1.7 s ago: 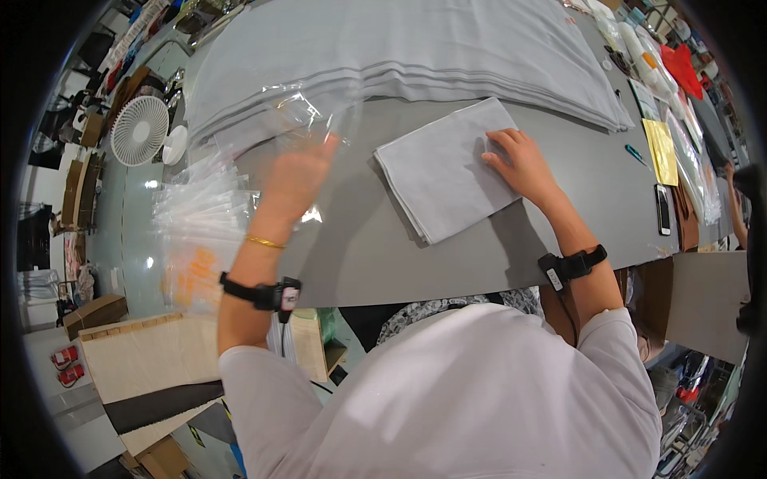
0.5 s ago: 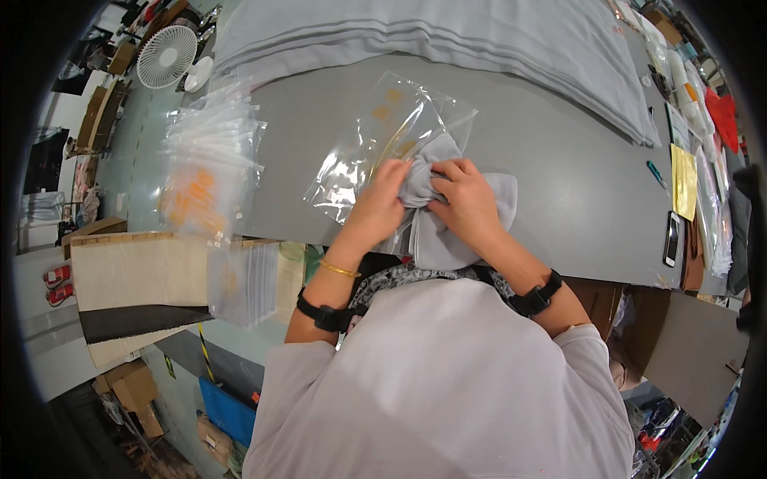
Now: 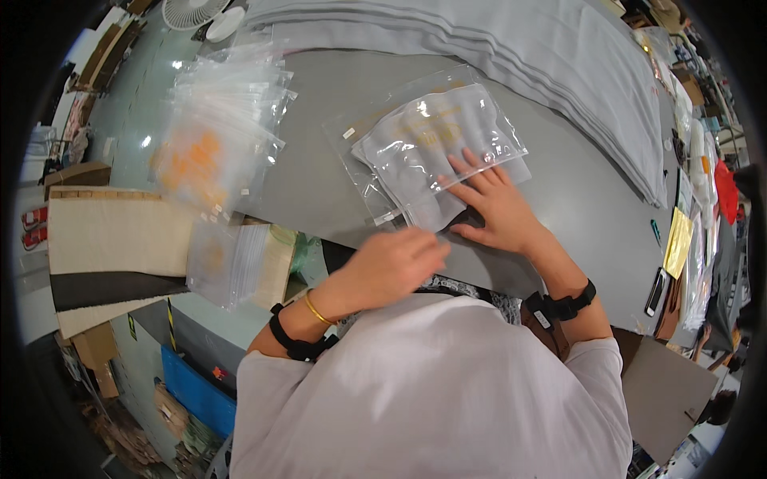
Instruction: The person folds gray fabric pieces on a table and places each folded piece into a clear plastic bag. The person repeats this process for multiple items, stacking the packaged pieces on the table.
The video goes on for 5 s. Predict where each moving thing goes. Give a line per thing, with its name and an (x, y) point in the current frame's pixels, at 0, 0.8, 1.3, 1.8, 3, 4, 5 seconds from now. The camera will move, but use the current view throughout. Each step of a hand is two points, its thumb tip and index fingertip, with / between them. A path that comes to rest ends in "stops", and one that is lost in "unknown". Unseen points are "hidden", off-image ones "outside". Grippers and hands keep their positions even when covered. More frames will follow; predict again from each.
gray fabric piece: (434, 156) (435, 129) (429, 133) (438, 151) (431, 151) (436, 158) (216, 253)
clear plastic zip bag: (425, 138) (435, 129) (432, 133) (438, 151) (431, 151) (436, 158) (218, 252)
left hand: (433, 262)/(453, 230) (453, 252)/(450, 200) (455, 254)/(455, 205) (424, 244)/(435, 216) (412, 192)/(432, 162) (372, 245)/(373, 231) (227, 274)/(235, 267)
right hand: (448, 207)/(432, 165) (400, 161)/(385, 131) (383, 150)/(369, 121) (433, 193)/(421, 157) (456, 230)/(452, 201) (537, 196)/(532, 187) (488, 199)/(491, 201)

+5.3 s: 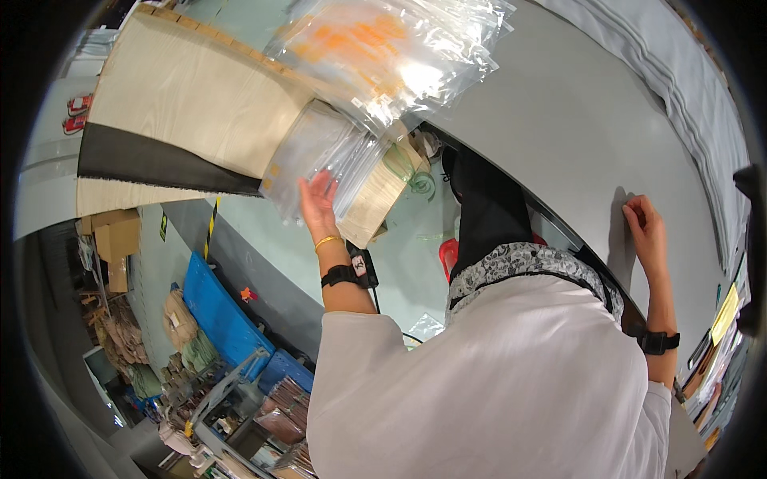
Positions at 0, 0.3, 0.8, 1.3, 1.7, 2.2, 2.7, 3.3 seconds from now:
gray fabric piece: (312, 156) (312, 159) (327, 163) stops
clear plastic zip bag: (312, 156) (312, 159) (327, 163) stops
gray fabric piece: hidden hidden (673, 70) (692, 76) (702, 128) (674, 120) (660, 114) (666, 134)
left hand: (312, 177)/(330, 177) (340, 172)/(345, 172) (357, 57)/(369, 67) (659, 36)/(660, 57) (603, 20)/(602, 33) outside outside (665, 147)/(670, 131)
right hand: (627, 209)/(630, 211) (623, 216)/(626, 215) (705, 170)/(705, 168) (735, 166)/(736, 164) (707, 296)/(712, 292) (656, 400)/(665, 393) (730, 232)/(733, 224) (729, 174)/(727, 165)

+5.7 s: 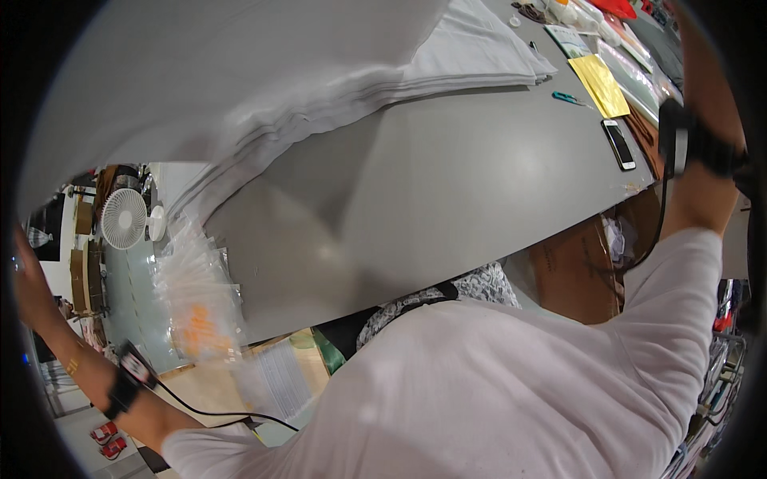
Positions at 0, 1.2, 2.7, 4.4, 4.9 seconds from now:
gray fabric piece: hidden (408, 193) (377, 195) (266, 133) (287, 161)

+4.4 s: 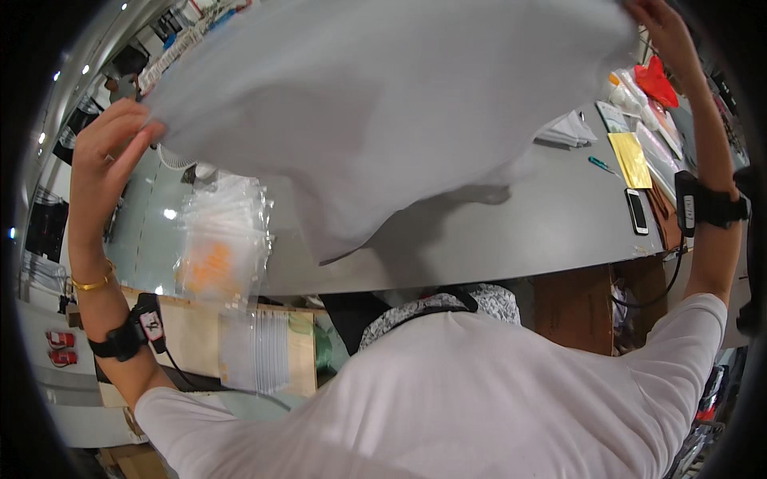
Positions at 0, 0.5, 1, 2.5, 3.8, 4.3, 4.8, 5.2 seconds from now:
gray fabric piece: (383, 102) (385, 135) (386, 163) (398, 196) (408, 196) (401, 178) (430, 196) (382, 203)

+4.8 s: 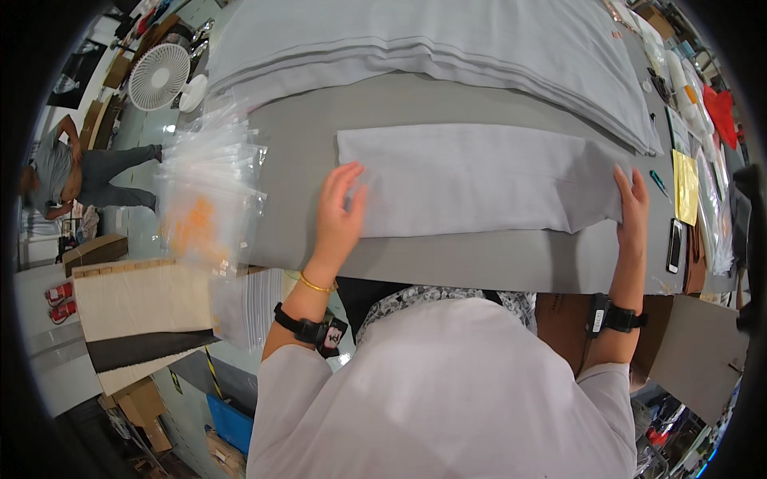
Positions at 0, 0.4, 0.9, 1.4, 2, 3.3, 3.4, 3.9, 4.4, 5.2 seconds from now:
gray fabric piece: (479, 180) (415, 175) (415, 182) (452, 196) (443, 180) (443, 180) (443, 180) (443, 180) (443, 180) (493, 203)
clear plastic zip bag: hidden hidden hidden hidden (197, 218) (341, 235) (348, 256) (360, 263) (364, 108) (356, 166)
left hand: (376, 190)/(360, 163) (364, 168)/(363, 161) (348, 184)/(342, 175) (417, 227)/(397, 176) (207, 167)/(202, 175) (355, 246)/(356, 239) (345, 252)/(344, 245) (344, 252)/(346, 242) (377, 159)/(367, 141) (395, 204)/(394, 181)
right hand: (612, 171)/(610, 164) (401, 181)/(411, 162) (500, 220)/(487, 190) (547, 206)/(541, 177) (447, 187)/(440, 148) (400, 249)/(408, 239) (430, 256)/(444, 246) (467, 241)/(464, 224) (478, 227)/(474, 213) (473, 191)/(472, 170)

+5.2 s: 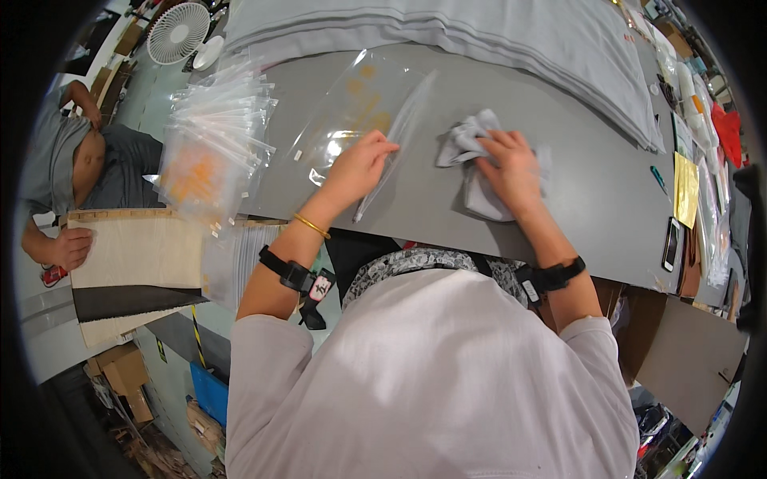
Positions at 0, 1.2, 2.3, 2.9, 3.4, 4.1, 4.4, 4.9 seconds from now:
gray fabric piece: (494, 165) (419, 129) (387, 111) (379, 112) (375, 115) (357, 122) (367, 123) (310, 177)
clear plastic zip bag: (362, 126) (399, 109) (400, 115) (386, 117) (382, 117) (374, 119) (383, 125) (347, 166)
left hand: (397, 165)/(398, 144) (402, 179)/(420, 149) (400, 216)/(412, 192) (385, 167)/(391, 127) (390, 177)/(403, 147) (351, 214)/(351, 203) (351, 217)/(347, 213) (364, 204)/(369, 171)
right hand: (474, 159)/(475, 140) (416, 153)/(411, 113) (412, 182)/(394, 150) (373, 207)/(364, 159) (436, 182)/(429, 143) (385, 215)/(374, 196) (412, 196)/(405, 189) (439, 183)/(425, 181)

